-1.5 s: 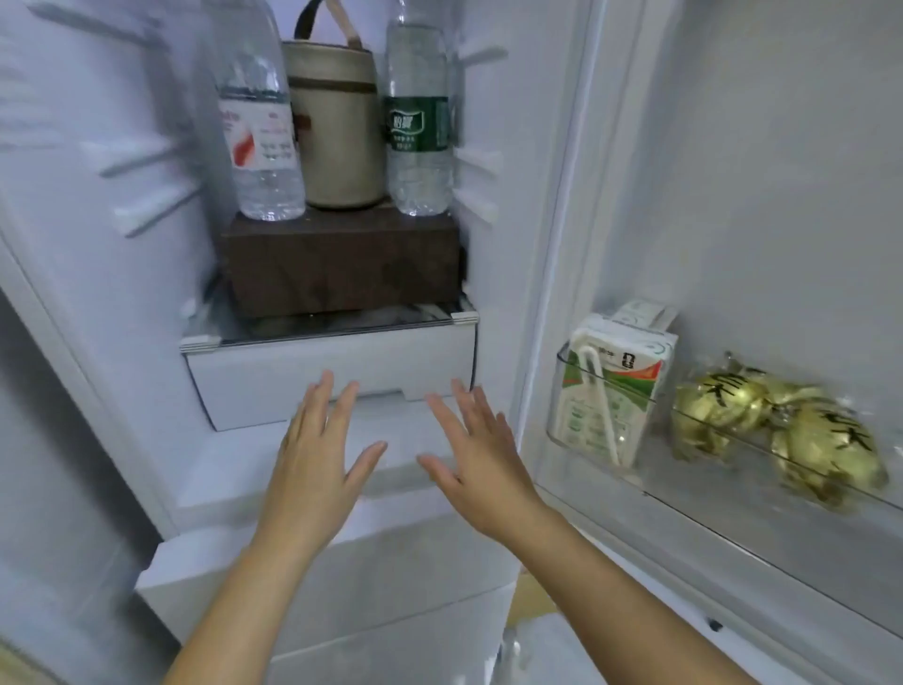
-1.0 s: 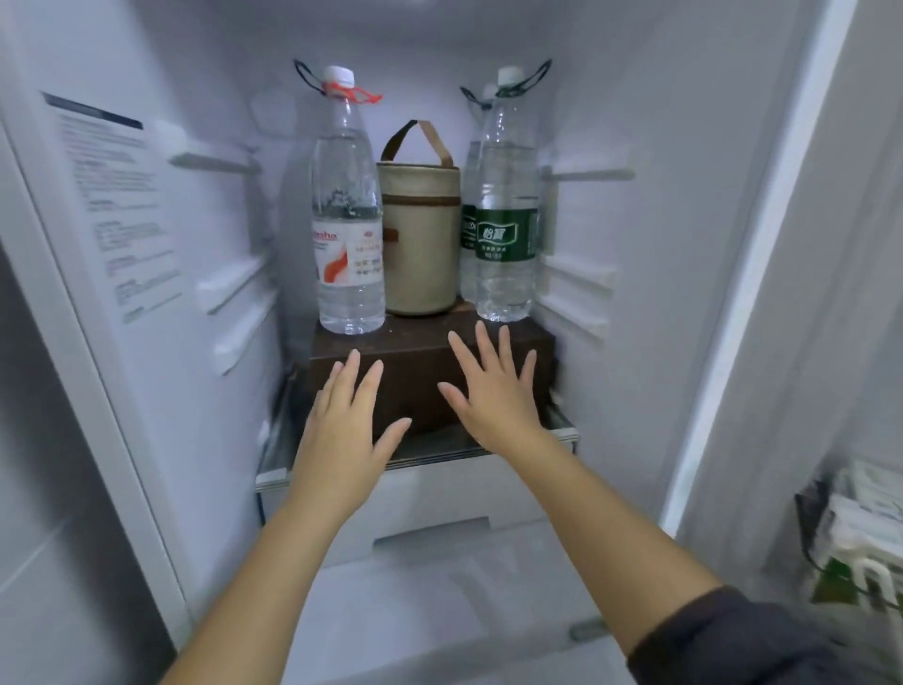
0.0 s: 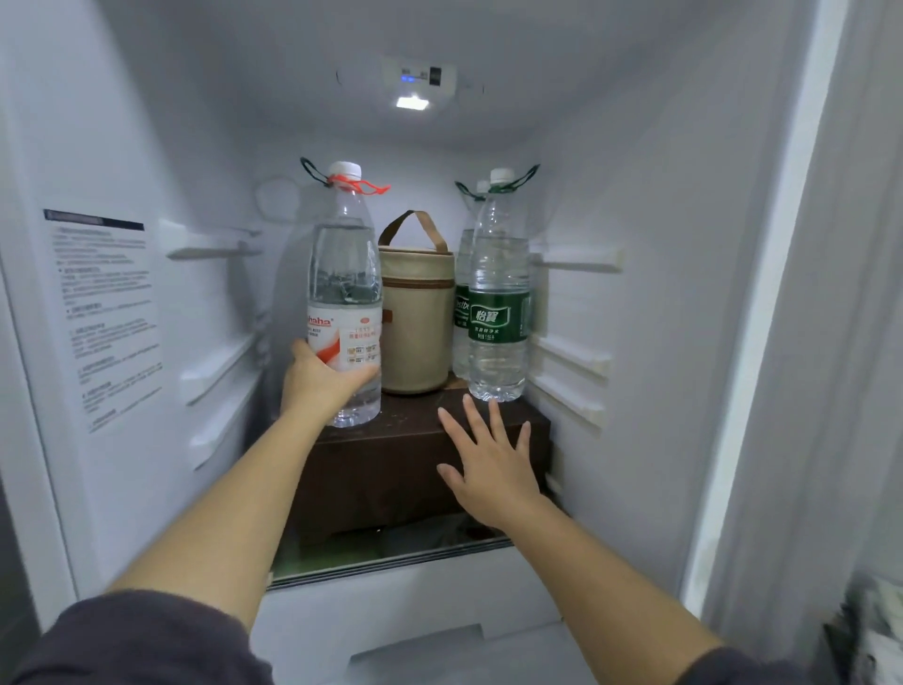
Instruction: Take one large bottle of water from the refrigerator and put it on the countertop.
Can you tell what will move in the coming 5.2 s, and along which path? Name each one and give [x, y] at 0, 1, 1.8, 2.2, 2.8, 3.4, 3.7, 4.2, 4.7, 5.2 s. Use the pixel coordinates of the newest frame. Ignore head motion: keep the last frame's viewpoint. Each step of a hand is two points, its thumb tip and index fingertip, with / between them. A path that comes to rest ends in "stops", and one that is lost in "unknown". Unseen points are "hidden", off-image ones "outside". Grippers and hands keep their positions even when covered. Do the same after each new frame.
large water bottle with red and white label: [344, 299] [350, 311] [431, 305] [479, 408] [471, 606] [468, 610] [475, 624] [490, 617] [490, 655] outside
left hand: [377, 364]/[321, 347] [380, 387]/[332, 356] [411, 413]/[360, 338] [440, 537]/[389, 431] outside/[412, 608] outside/[414, 612] outside/[414, 635] [410, 659]/[398, 637] [359, 655]/[411, 646] outside
right hand: [441, 460]/[444, 403] [311, 200]/[353, 203] [469, 206]/[478, 200] [533, 288]/[540, 291] [495, 485]/[503, 485] [489, 491]/[487, 468] [510, 501]/[502, 489] [549, 517]/[543, 529] [562, 546]/[562, 557] unknown

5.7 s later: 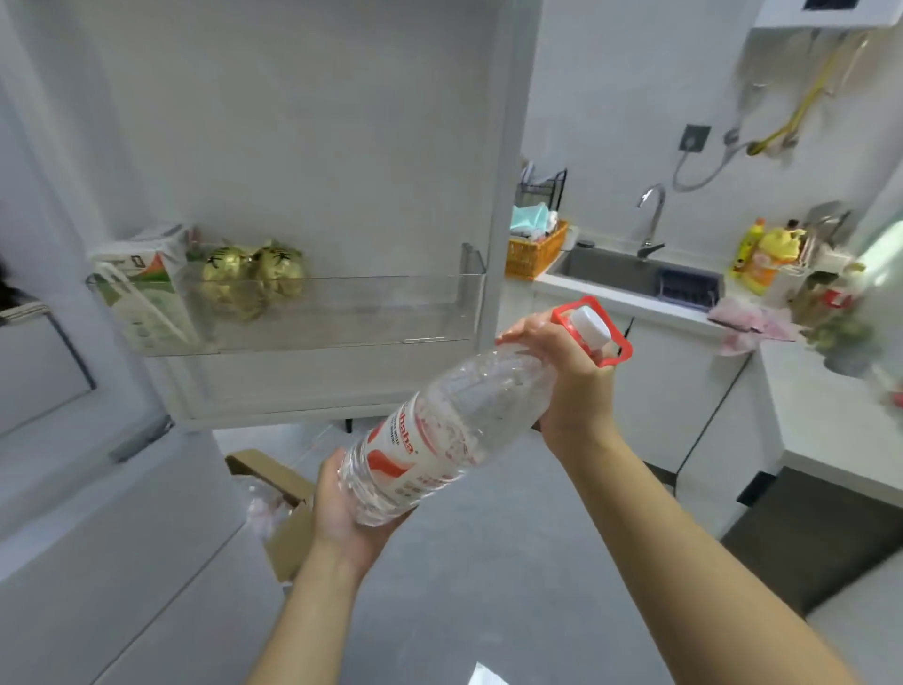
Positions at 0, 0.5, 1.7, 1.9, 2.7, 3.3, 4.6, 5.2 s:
large water bottle with red and white label: [459, 421] [636, 410] outside outside outside outside outside outside
left hand: [366, 450]/[390, 439] [558, 405]/[586, 405] [825, 424]/[866, 441] [850, 426]/[885, 446] outside outside outside outside
right hand: [522, 326]/[518, 332] [729, 314]/[721, 320] outside outside outside outside outside outside

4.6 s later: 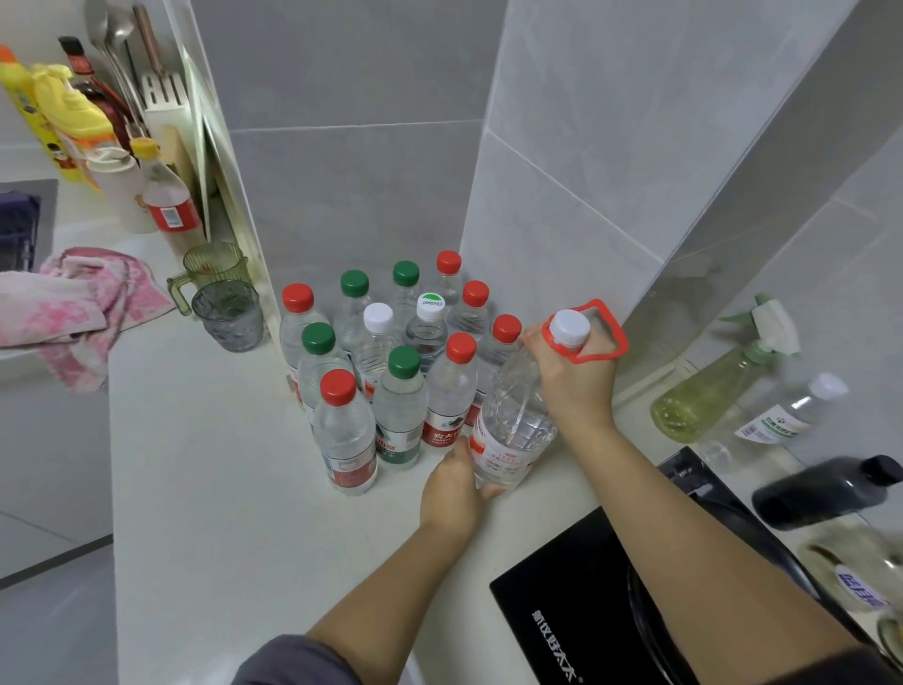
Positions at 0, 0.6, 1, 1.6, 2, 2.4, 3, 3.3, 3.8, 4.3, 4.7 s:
left hand: [502, 484]/[471, 444] [486, 513]/[457, 437] [377, 608]/[343, 515] outside unknown
right hand: [532, 326]/[556, 335] [521, 397]/[567, 349] [438, 539]/[480, 458] outside unknown

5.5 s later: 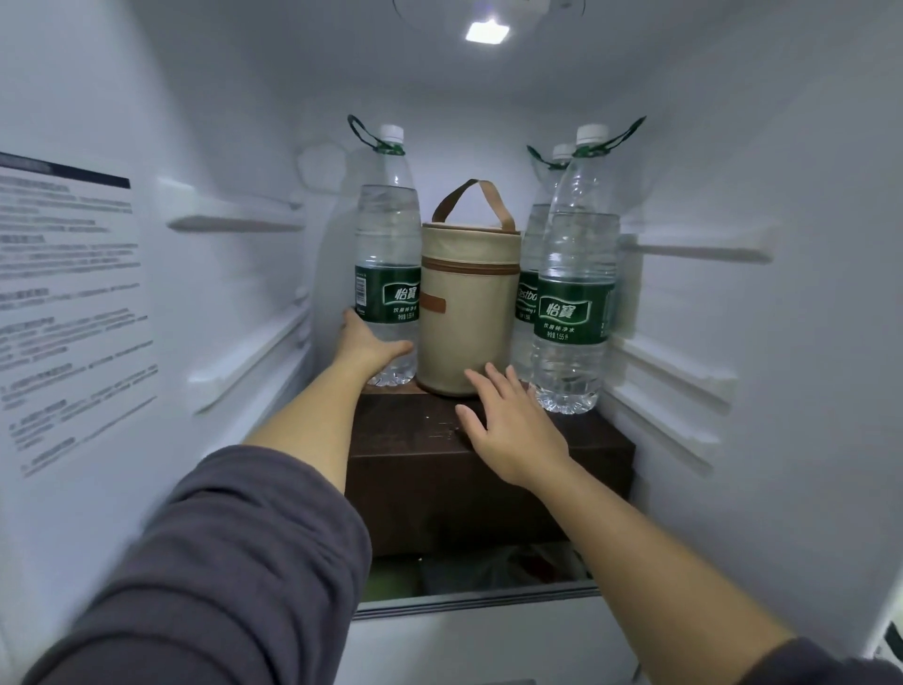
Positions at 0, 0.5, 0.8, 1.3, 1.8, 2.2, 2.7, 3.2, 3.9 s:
large water bottle with green label: [387, 266] [385, 266] [396, 273] [396, 278] [395, 278] [442, 267] [473, 288] [547, 405] outside
left hand: [413, 344]/[361, 310] [412, 350]/[357, 323] [429, 378]/[365, 345] [424, 382]/[363, 348] [424, 381]/[365, 345] [442, 392]/[375, 334] [439, 412]/[391, 354] [464, 569]/[408, 445] outside
right hand: [462, 402]/[470, 364] [465, 397]/[472, 363] [469, 400]/[477, 367] [464, 306]/[482, 283] [355, 154]/[398, 154] [440, 168]/[463, 156] [511, 152]/[512, 147] [659, 194]/[684, 188] [567, 561]/[574, 593]

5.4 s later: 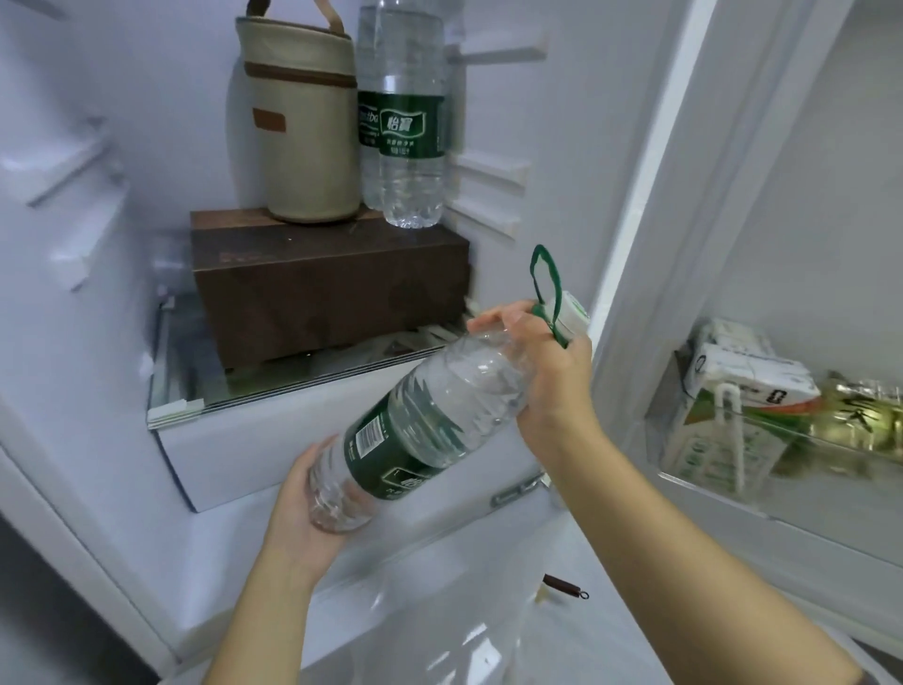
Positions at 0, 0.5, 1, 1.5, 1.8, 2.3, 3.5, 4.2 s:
large water bottle with green label: [430, 421] [707, 657] outside outside outside outside hidden hidden
left hand: [330, 444]/[356, 432] [463, 566]/[489, 541] outside outside outside outside outside unknown
right hand: [501, 314]/[494, 324] [893, 527]/[864, 533] unknown

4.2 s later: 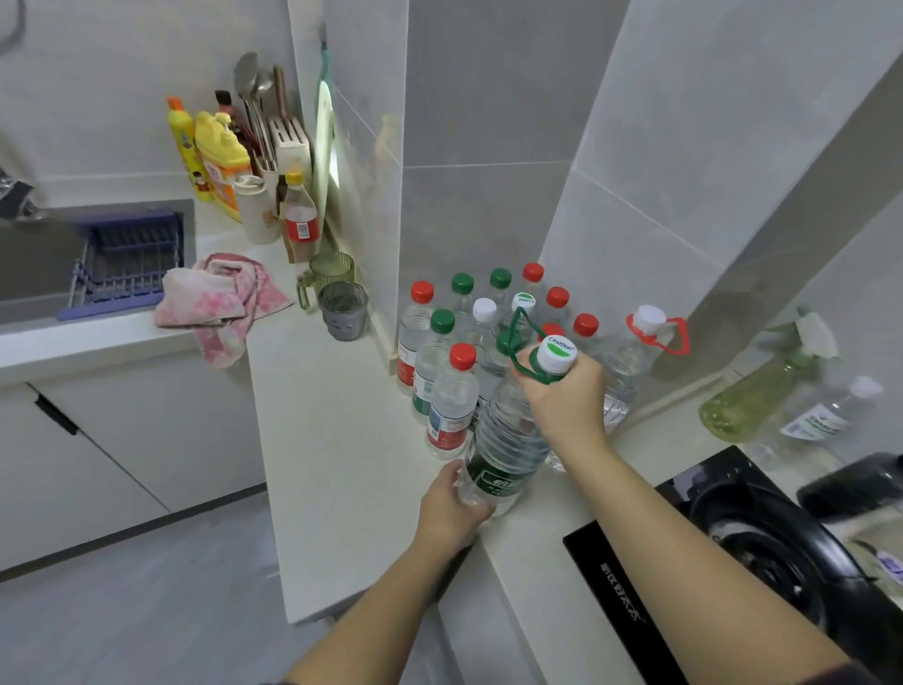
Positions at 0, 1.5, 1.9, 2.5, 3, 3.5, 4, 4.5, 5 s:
large water bottle with red and white label: [624, 374] [624, 374] [611, 386] [613, 390] [618, 393] [618, 393] hidden hidden hidden
large water bottle with green label: [511, 435] [546, 402] [543, 399] [547, 398] [553, 384] [553, 384] hidden hidden hidden
left hand: [495, 508]/[473, 465] [536, 469]/[501, 427] [537, 470]/[502, 431] [527, 479]/[492, 427] [422, 569]/[394, 475] outside unknown
right hand: [510, 364]/[522, 363] [610, 442]/[609, 421] [591, 448]/[604, 414] [581, 456]/[590, 417] [495, 535]/[508, 459] outside/[379, 615] unknown

